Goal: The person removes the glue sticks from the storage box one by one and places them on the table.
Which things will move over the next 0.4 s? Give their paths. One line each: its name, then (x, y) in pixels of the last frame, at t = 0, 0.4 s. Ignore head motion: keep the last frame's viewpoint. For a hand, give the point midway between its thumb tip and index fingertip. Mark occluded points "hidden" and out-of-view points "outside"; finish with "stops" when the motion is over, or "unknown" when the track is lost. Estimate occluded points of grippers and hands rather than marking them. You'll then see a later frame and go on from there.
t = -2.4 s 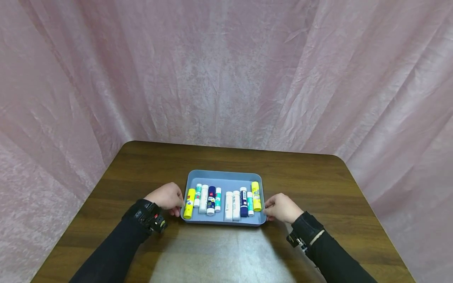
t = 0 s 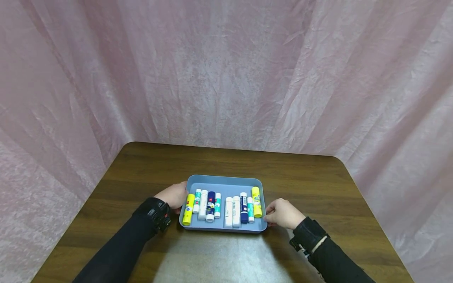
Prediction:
right hand: (261, 219) (262, 206)

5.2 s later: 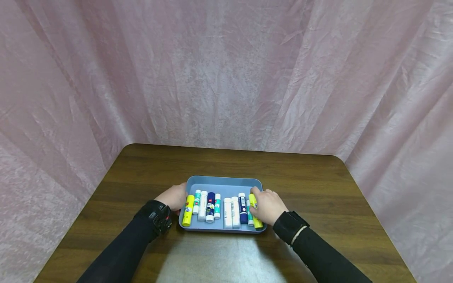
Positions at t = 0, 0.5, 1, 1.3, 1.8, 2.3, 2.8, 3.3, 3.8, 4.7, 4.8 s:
yellow glue stick: (255, 211) (256, 206) (258, 201) (260, 198) (264, 195) (268, 194) (272, 194) (274, 197) (273, 202) stops
right hand: (248, 201) (248, 196) (250, 190) (253, 187) (257, 184) (262, 183) (265, 183) (268, 186) (267, 191) (265, 195) (265, 194)

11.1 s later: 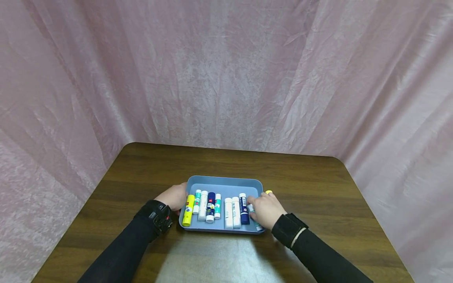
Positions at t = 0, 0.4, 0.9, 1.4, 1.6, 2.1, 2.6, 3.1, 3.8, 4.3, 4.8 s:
small teal and white glue stick: (255, 215) (255, 215) (256, 208) (259, 200) (260, 198) (265, 194) (272, 192) (278, 193) (283, 198) (284, 203) (283, 205)
right hand: (246, 210) (246, 207) (247, 199) (250, 191) (252, 189) (257, 185) (265, 182) (272, 184) (276, 189) (276, 194) (276, 197)

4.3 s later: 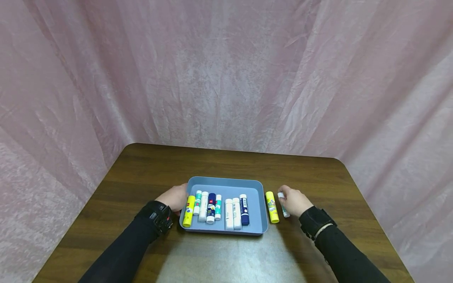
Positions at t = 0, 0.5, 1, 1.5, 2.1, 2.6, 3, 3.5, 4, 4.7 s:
small teal and white glue stick: (284, 204) (283, 206) (281, 207) (280, 207) (279, 208) (279, 209) (278, 208) (274, 210) stops
right hand: (277, 196) (276, 198) (274, 199) (274, 200) (273, 198) (273, 197) (273, 197) (273, 197) (273, 197) (257, 188)

